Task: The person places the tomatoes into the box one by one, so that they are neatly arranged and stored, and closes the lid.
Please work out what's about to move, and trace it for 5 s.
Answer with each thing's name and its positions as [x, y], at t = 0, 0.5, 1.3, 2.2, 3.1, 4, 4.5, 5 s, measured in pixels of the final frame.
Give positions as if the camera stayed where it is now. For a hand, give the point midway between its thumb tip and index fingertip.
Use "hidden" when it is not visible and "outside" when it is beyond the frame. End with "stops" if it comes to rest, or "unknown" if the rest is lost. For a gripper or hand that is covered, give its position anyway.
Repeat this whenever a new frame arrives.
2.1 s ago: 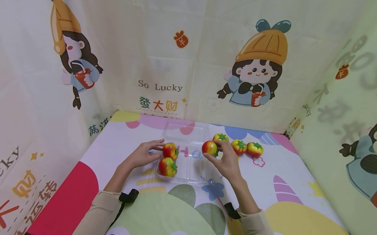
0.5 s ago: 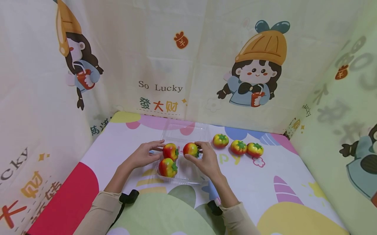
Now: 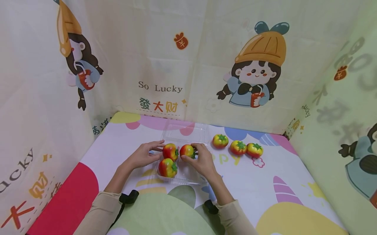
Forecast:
right hand: [186, 152] [184, 152] [185, 153] [196, 147] [212, 144] [217, 142] stops

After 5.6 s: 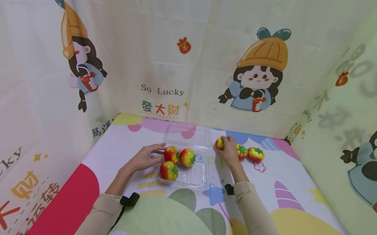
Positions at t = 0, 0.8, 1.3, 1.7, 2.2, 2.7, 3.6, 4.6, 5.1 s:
red and yellow tomato: [221, 144] [222, 144] [221, 145] [221, 145] [221, 147] [220, 148] [213, 154] [204, 162] [200, 166]
right hand: [220, 144] [219, 145] [220, 145] [220, 145] [220, 148] [219, 150] [212, 156] [202, 164] [198, 168]

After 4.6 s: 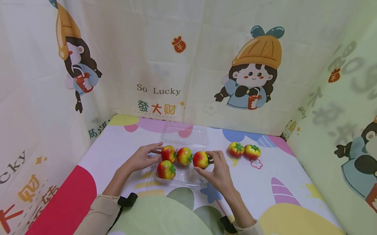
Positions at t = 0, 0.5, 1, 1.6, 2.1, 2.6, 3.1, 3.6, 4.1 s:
red and yellow tomato: [201, 160] [197, 164] [192, 168] [187, 171] [184, 171] stops
right hand: [199, 163] [195, 167] [190, 170] [185, 172] [182, 173] [185, 171] [191, 168] [200, 164] [213, 161]

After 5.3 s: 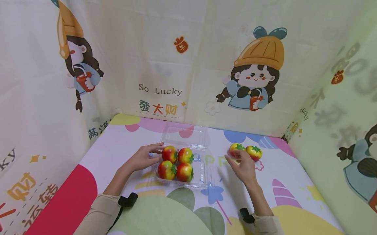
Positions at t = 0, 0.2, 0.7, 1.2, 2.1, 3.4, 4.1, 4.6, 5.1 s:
right hand: [230, 157] [232, 156] [236, 153] [236, 151] [235, 148] [237, 149] [238, 151] [236, 152] [234, 155]

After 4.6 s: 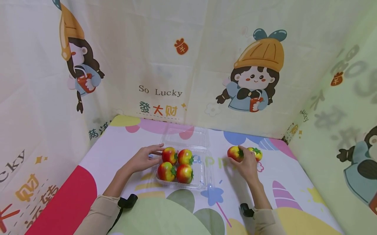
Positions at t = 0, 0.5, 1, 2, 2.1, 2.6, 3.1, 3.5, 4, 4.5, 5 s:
red and yellow tomato: [235, 154] [233, 156] [229, 155] [217, 152] [216, 152] [211, 153] [206, 153] [202, 155] [200, 157] [200, 159] [199, 160]
right hand: [236, 154] [234, 156] [230, 155] [216, 152] [215, 153] [210, 153] [204, 153] [201, 154] [199, 156] [198, 160] [202, 158]

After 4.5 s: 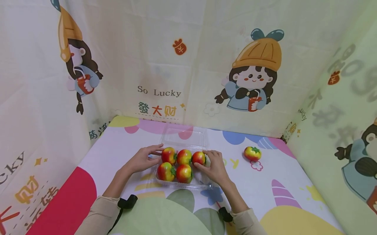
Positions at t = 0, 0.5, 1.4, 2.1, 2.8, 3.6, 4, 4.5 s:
right hand: [198, 159] [201, 157] [213, 158] [227, 158] [237, 156] [244, 152] [247, 151] [249, 151]

